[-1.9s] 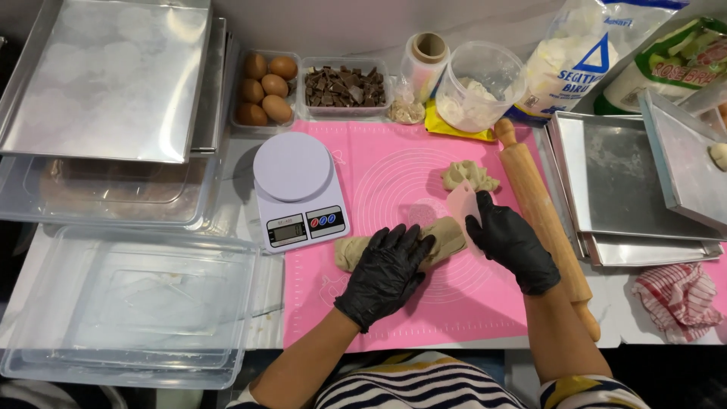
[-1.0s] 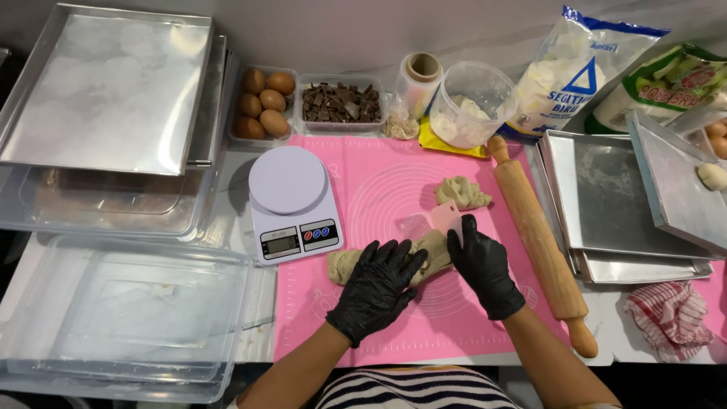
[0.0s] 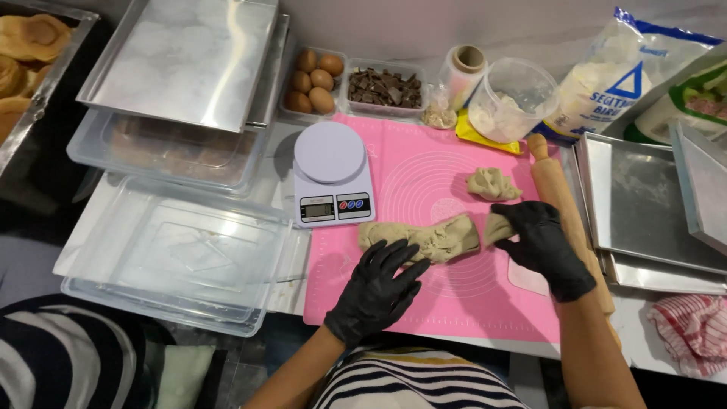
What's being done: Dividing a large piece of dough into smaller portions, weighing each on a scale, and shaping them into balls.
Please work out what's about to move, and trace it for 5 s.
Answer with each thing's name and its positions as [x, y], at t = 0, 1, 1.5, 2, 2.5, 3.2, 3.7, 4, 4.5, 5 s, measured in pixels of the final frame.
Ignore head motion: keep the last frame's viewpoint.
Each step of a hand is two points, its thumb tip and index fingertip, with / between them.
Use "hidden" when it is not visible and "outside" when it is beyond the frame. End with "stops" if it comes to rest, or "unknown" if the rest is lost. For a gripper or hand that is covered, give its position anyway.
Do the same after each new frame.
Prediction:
pink plastic dough scraper: [527, 274] [527, 274] [527, 274] [527, 274] [518, 249] [520, 240] [521, 234] [515, 242] [533, 235] [526, 234]
beige dough portion: [498, 228] [330, 145] stops
left hand: [417, 282]/[429, 258] [342, 292]/[347, 277] [339, 291]/[343, 276] [348, 296]/[355, 282] [434, 285]/[446, 256] [443, 283]/[458, 251] [439, 285]/[455, 253] stops
right hand: [498, 243]/[492, 209] [473, 194]/[470, 172] [489, 238]/[480, 220] [514, 259]/[539, 237] [506, 253]/[545, 217] [474, 235]/[490, 210] [510, 237]/[544, 209] [527, 240]/[546, 210] [544, 235]/[535, 204] [485, 265]/[491, 244]

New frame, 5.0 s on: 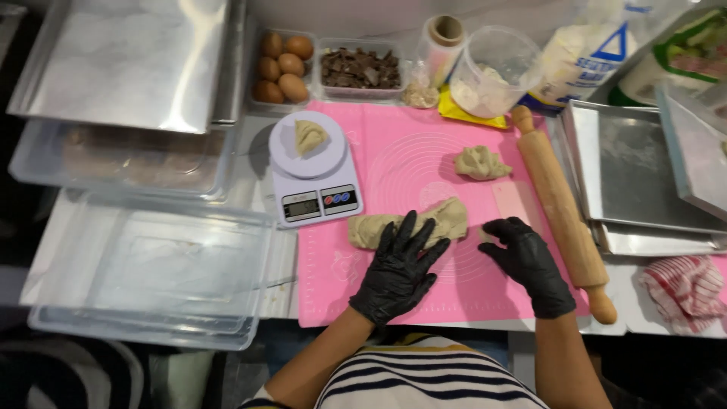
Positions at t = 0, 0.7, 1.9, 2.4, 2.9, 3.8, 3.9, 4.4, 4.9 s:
beige dough portion: [309, 136] [309, 136] [309, 136] [309, 136] [308, 139] [395, 132] [397, 139] [374, 150] [327, 213]
tiny dough scrap: [487, 236] [328, 162] [328, 162] [328, 162] hidden hidden hidden hidden hidden
left hand: [432, 275]/[447, 241] [438, 280]/[446, 245] [410, 276]/[420, 243] [387, 285]/[401, 265] [341, 289]/[347, 273] [342, 288]/[346, 270] [341, 288]/[347, 271] [322, 262]/[324, 225] [326, 196]/[326, 177]
right hand: [481, 248]/[485, 226] [354, 164]/[344, 127] [455, 203]/[445, 199] [351, 165]/[346, 154] [316, 128]/[301, 119] [393, 98]/[388, 118] [400, 92]/[394, 129] [376, 133]/[356, 127] [349, 254]/[332, 171]

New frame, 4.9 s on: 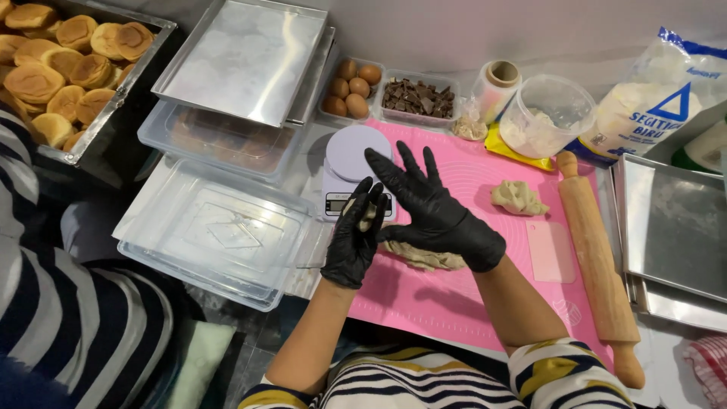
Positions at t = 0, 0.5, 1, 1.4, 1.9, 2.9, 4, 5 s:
pink plastic dough scraper: [551, 251] [551, 251] [551, 251] [551, 251] [551, 251] [551, 251] [531, 249] [523, 242]
beige dough portion: [362, 212] [356, 245] [322, 229] [253, 256] [299, 216] stops
left hand: [363, 195]/[367, 181] [345, 205]/[357, 233] [340, 226]/[326, 205] [235, 218]/[260, 251] [285, 223]/[277, 189] [461, 262]/[472, 236] [456, 272]/[470, 243] [457, 271]/[471, 243]
right hand: [371, 241]/[370, 165] [458, 188]/[459, 132] [422, 201]/[418, 162] [422, 199]/[417, 164] [440, 188]/[434, 150] [517, 261]/[552, 223] [518, 253]/[547, 230] [509, 253]/[545, 225]

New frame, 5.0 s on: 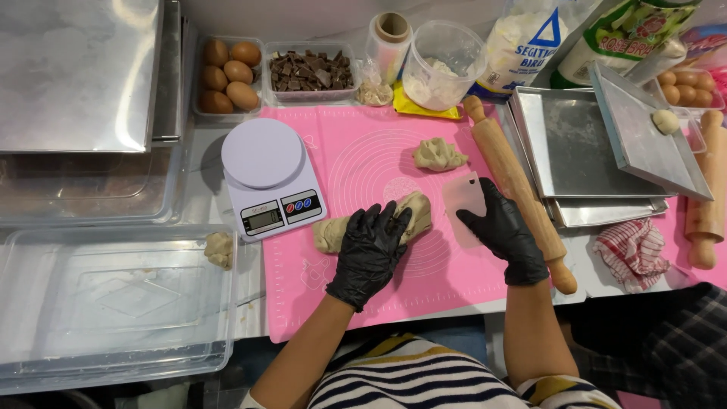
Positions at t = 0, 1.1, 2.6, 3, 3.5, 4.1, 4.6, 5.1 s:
pink plastic dough scraper: [465, 209] [414, 171] [505, 161] [529, 164] [547, 174] [534, 180] [527, 181] [472, 196]
oblong beige dough portion: hidden hidden [426, 208] [443, 198] [288, 143] [263, 147] stops
left hand: [405, 246]/[410, 215] [410, 251]/[412, 214] [430, 228]/[418, 182] [453, 209]/[442, 190] [294, 133]/[268, 119] [266, 135]/[219, 102] [303, 168]/[268, 134] [408, 236]/[406, 209]
right hand: [449, 215]/[473, 178] [422, 210]/[426, 173] [453, 170]/[478, 141] [476, 156]/[498, 134] [500, 156]/[514, 131] [498, 158]/[509, 137] [491, 161]/[500, 138] [439, 196]/[448, 173]

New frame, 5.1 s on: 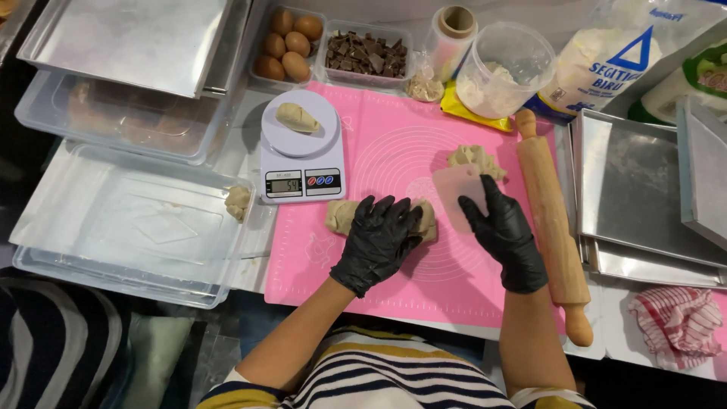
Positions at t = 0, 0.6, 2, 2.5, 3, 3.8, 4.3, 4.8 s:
pink plastic dough scraper: [460, 197] [426, 191] [486, 173] [498, 169] [491, 172] [489, 174] [490, 175] [480, 176]
small dough strip: hidden hidden hidden [375, 141] [305, 140] [301, 139] [312, 144] [433, 178]
left hand: [419, 237]/[424, 210] [419, 241]/[422, 210] [437, 210]/[428, 192] [373, 143]/[367, 126] [288, 134]/[285, 108] [274, 137]/[271, 114] [320, 145]/[319, 135] [425, 191]/[433, 164]
right hand: [460, 204]/[475, 182] [435, 202]/[438, 179] [479, 170]/[504, 151] [489, 168]/[509, 155] [484, 172]/[500, 160] [482, 173]/[498, 159] [483, 173]/[500, 160] [476, 179]/[498, 155]

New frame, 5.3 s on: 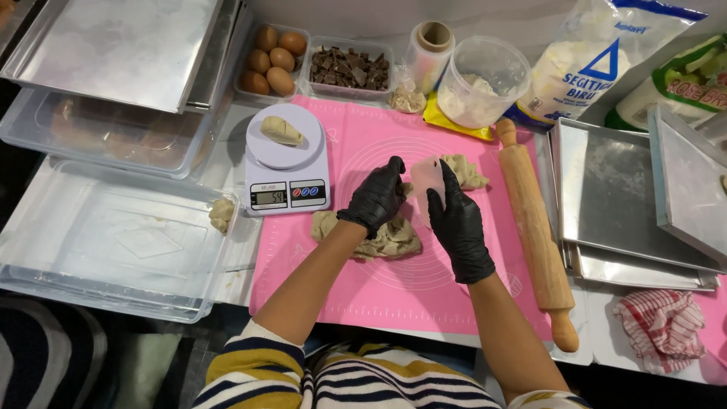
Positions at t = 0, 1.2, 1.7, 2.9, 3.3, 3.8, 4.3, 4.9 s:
pink plastic dough scraper: [428, 190] [414, 178] [418, 179] [417, 182] [463, 157] [464, 160] [457, 163] [456, 162]
small dough strip: [406, 189] [279, 142] [274, 150] [297, 149] [416, 180] [314, 146] [284, 145] [284, 145]
left hand: [403, 197]/[402, 174] [279, 145]/[280, 133] [246, 148]/[242, 124] [304, 155]/[301, 140] [403, 201]/[401, 190] [321, 149]/[319, 138] [258, 143]/[253, 117] [246, 142]/[240, 118]
right hand: [428, 193]/[443, 169] [416, 178]/[429, 157] [418, 178]/[433, 158] [422, 177]/[435, 153] [463, 156]/[489, 137] [463, 157]/[487, 138] [457, 162]/[480, 144] [456, 160]/[477, 144]

